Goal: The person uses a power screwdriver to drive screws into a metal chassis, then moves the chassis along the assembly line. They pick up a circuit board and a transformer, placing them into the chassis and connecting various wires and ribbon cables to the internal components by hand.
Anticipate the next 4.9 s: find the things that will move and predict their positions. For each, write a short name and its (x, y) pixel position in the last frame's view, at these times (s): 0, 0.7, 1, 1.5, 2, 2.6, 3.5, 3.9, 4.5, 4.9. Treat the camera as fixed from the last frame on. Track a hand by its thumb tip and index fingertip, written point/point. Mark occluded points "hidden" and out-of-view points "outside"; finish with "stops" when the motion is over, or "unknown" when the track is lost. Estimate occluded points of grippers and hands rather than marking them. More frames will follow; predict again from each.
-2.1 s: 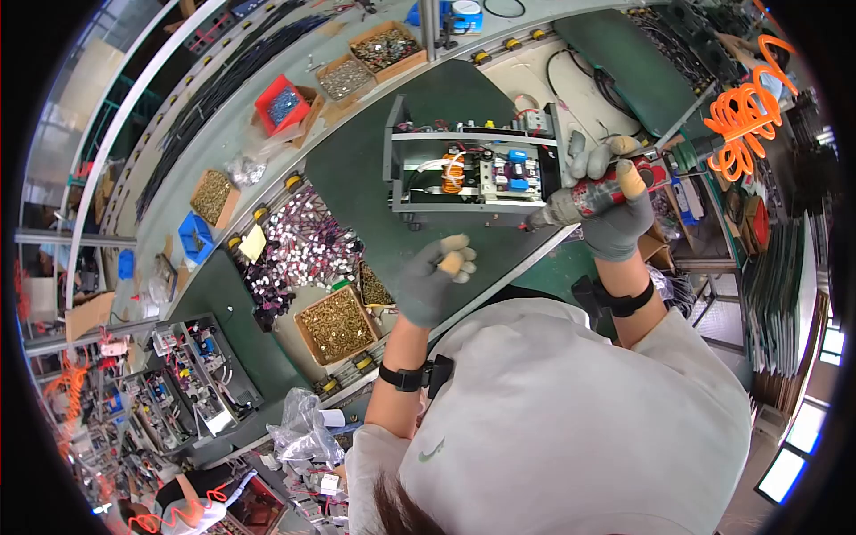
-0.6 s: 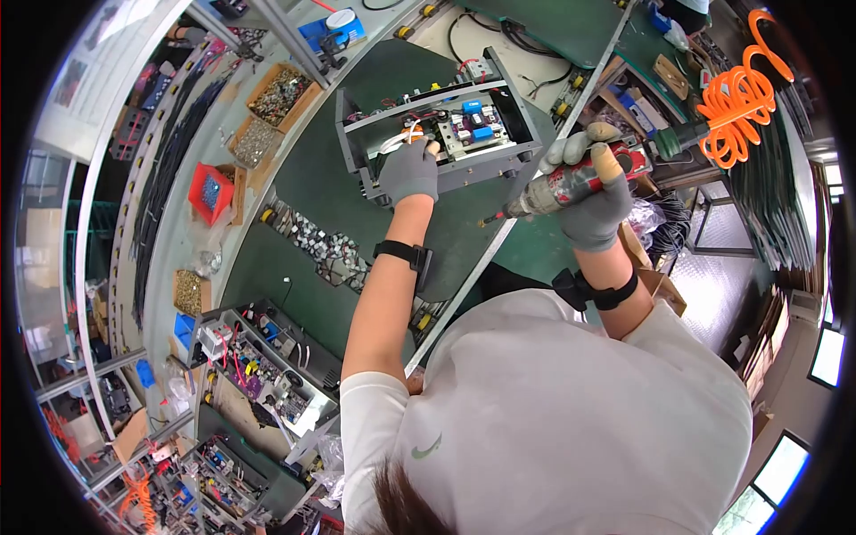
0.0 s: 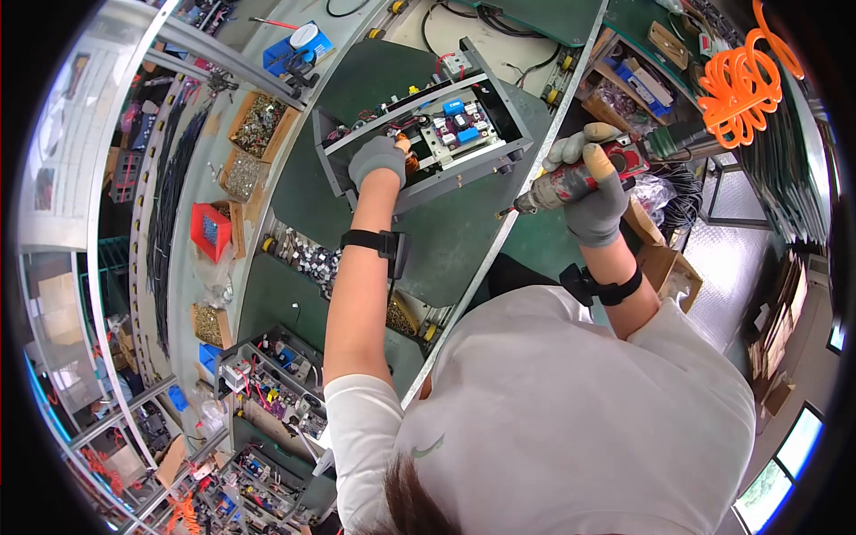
red power screwdriver: (586, 178) (569, 117) (518, 108) (444, 138) (434, 151) (407, 177) (401, 165) (482, 120) (496, 245) (500, 272)
left hand: (399, 147)/(401, 155) (417, 176)/(417, 173) (405, 195)/(408, 193) (402, 209)/(402, 209) (401, 212)/(400, 207) (408, 208)/(407, 202) (371, 215)/(359, 207) (397, 289)/(396, 272) (413, 293)/(424, 284) (430, 290)/(442, 277)
right hand: (592, 155)/(591, 131) (561, 102)/(560, 82) (510, 95)/(507, 74) (417, 146)/(417, 126) (405, 162)/(405, 139) (385, 206)/(380, 187) (376, 184)/(370, 157) (458, 112)/(455, 89) (522, 208)/(481, 175) (552, 238)/(494, 200)

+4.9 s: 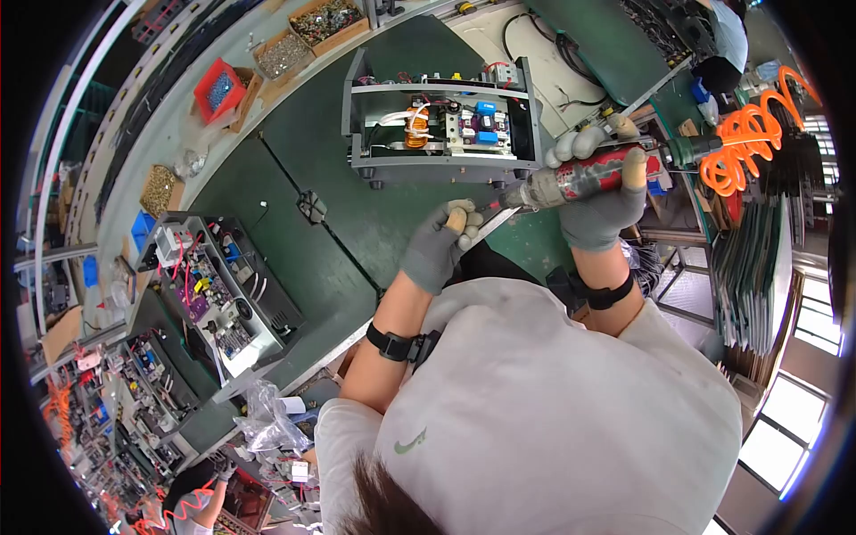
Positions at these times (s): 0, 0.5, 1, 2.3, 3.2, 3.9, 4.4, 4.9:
red power screwdriver: (591, 177) (612, 128) (646, 126) (587, 88) (575, 92) (556, 91) (549, 80) (599, 87)
left hand: (459, 208)/(469, 205) (493, 172)/(502, 177) (505, 124)/(542, 143) (495, 122)/(493, 112) (500, 99)/(519, 83) (503, 106)/(518, 80) (507, 86)/(500, 73) (478, 151)/(484, 150)
right hand: (648, 159)/(614, 119) (645, 117)/(617, 86) (674, 129)/(653, 93) (569, 77)/(571, 62) (548, 89)/(556, 72) (521, 94)/(529, 75) (521, 82)/(530, 67) (576, 79)/(586, 60)

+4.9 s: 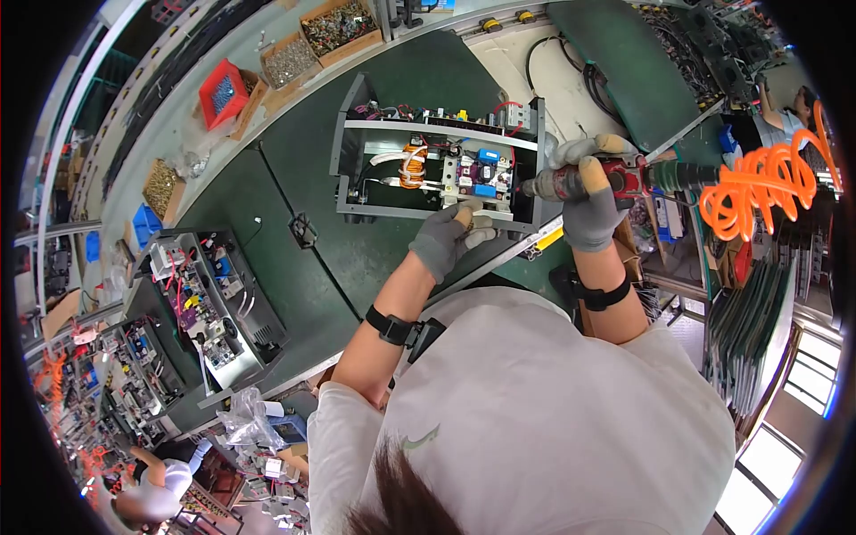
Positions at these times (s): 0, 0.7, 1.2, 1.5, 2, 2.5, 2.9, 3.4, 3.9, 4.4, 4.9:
red power screwdriver: (610, 181) (594, 213) (600, 197) (606, 195) (608, 174) (584, 147) (566, 138) (549, 139) (533, 141) (514, 139) (503, 137)
left hand: (469, 210)/(478, 206) (463, 206)/(472, 206) (465, 204)/(478, 203) (451, 166)/(449, 167) (455, 165)/(449, 161) (463, 157)/(462, 165) (461, 159)/(461, 165) (447, 160)/(474, 154) (451, 162)/(458, 157) (440, 154)/(455, 155) (451, 157)/(453, 150)
right hand: (585, 166)/(602, 143) (607, 195)/(602, 171) (613, 178)/(607, 154) (620, 175)/(612, 154) (600, 157)/(600, 144) (573, 127)/(576, 115) (546, 124)/(555, 112) (520, 133)/(531, 113) (499, 141)/(510, 112) (479, 144)/(485, 122) (462, 147)/(469, 129)

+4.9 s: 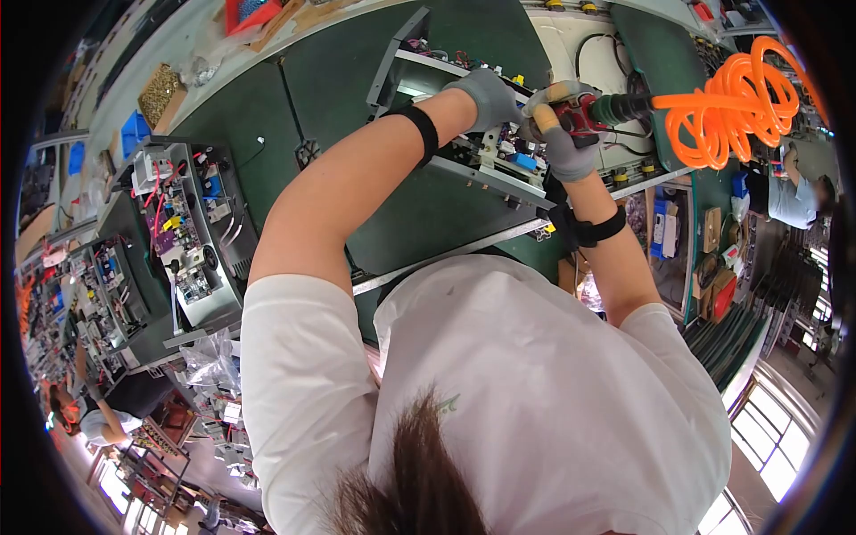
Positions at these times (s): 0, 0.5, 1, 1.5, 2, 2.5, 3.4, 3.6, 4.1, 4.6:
red power screwdriver: (578, 118) (610, 126) (619, 117) (622, 109) (606, 201) (598, 184) (720, 148) (726, 137) (620, 138) (451, 196)
metal chassis with circuit boards: (471, 120) (471, 120) (483, 119) (482, 124) (443, 96) (447, 87) (616, 76) (632, 74) (661, 81) (661, 81)
green conveyor pallet: (428, 136) (428, 136) (428, 136) (428, 136) (428, 136) (428, 136) (571, 101) (594, 102) (626, 92) (626, 92)
left hand: (500, 119)/(501, 112) (494, 113)/(513, 113) (388, 82)/(367, 77) (386, 75)/(371, 78) (344, 83)/(336, 70) (448, 154)/(433, 162) (503, 178)/(514, 168) (405, 206)/(405, 201) (300, 294)/(293, 296) (305, 284)/(302, 281)
right hand: (533, 113)/(545, 98) (563, 110)/(581, 93) (595, 105)/(601, 122) (590, 115)/(598, 113) (572, 204)/(578, 195) (558, 176)/(570, 165) (704, 125)/(710, 136) (713, 120)/(725, 136) (595, 129)/(604, 117) (442, 198)/(449, 175)

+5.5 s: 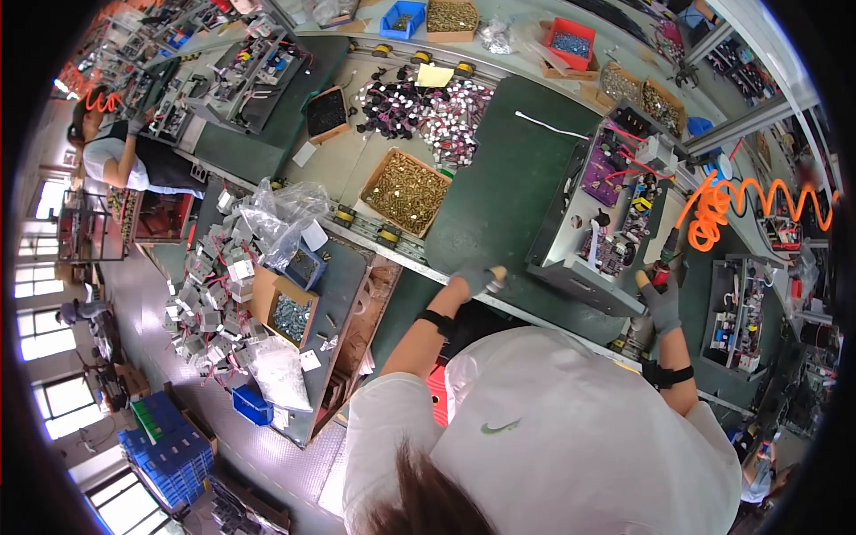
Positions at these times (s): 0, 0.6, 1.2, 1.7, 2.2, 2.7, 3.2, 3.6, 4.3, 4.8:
red power screwdriver: (659, 278) (664, 334) (650, 308) (629, 305) stops
metal chassis with circuit boards: (610, 209) (631, 223) (631, 223) (622, 223) (623, 221) (578, 215) (580, 220) (587, 200) (599, 181) (580, 184)
green conveyor pallet: (548, 203) (567, 219) (559, 211) stops
left hand: (500, 273)/(498, 273) (487, 221)/(480, 209) (544, 277)/(545, 268) (528, 279)/(529, 270) (531, 267)/(531, 255) (495, 115)/(509, 152) (462, 218)/(482, 238) (488, 153)/(507, 163) (435, 136)/(428, 139) (418, 147)/(412, 131)
right hand: (639, 279)/(646, 269) (658, 316)/(659, 324) (638, 296)/(647, 304) (673, 234)/(672, 234) (683, 179)/(669, 188) (641, 289)/(629, 276) (676, 205)/(670, 198) (695, 229)/(688, 235) (636, 290)/(638, 276) (570, 292)/(582, 272)

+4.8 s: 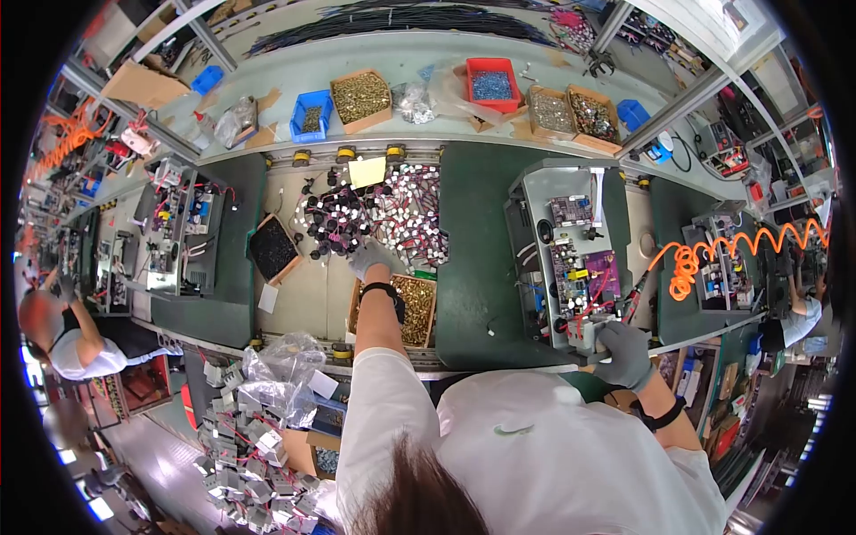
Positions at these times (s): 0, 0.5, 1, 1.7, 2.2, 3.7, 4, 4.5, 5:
metal chassis with circuit boards: (570, 259) (576, 264) (586, 280) (574, 275) stops
small black wired component: hidden (358, 257) (374, 311) (415, 355) (471, 311) (574, 225) (574, 221) (590, 275) (604, 338)
white connector cable: (616, 213) (616, 213) (616, 213) (616, 213) (616, 213) (616, 213) (616, 213) (616, 213) (643, 298)
left hand: (383, 258)/(368, 242) (368, 246)/(363, 247) (389, 299)/(380, 301) (431, 344)/(416, 334) (484, 309)/(471, 294) (561, 227)/(573, 211) (562, 224)/(572, 207) (556, 233)/(569, 212) (603, 341)/(606, 329)
right hand: (595, 361)/(600, 343) (595, 361)/(596, 344) (574, 382)/(578, 364) (603, 225)/(600, 217) (576, 207)/(581, 203) (564, 198)/(572, 198) (573, 199)/(573, 204) (605, 242)/(608, 246) (605, 281)/(594, 283)

